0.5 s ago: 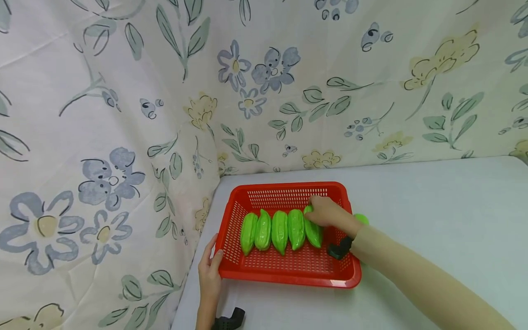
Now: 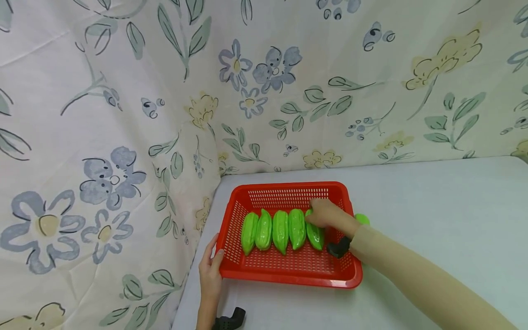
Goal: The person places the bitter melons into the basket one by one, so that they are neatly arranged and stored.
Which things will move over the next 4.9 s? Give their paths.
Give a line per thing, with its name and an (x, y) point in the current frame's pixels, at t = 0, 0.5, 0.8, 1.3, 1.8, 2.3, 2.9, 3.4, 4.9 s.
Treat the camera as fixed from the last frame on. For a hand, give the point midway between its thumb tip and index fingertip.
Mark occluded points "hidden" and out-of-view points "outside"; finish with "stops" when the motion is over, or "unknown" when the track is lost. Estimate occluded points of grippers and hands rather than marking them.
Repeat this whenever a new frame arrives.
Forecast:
right hand: (309, 218) (308, 212) (306, 206) (307, 198) (311, 200) (315, 199) (333, 196) (367, 190) (376, 209)

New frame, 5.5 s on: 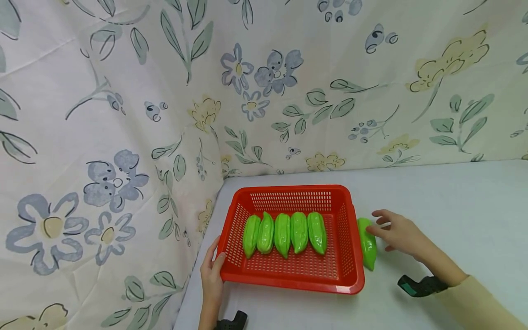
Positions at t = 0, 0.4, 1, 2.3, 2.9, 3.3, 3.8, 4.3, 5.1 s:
green bitter melon: (368, 243) (368, 244) (368, 243) (383, 216) (377, 216) (355, 214) (337, 216) (330, 218) hidden
right hand: (369, 225) (362, 228) (361, 228) (380, 199) (374, 197) (351, 196) (333, 198) (321, 201) unknown

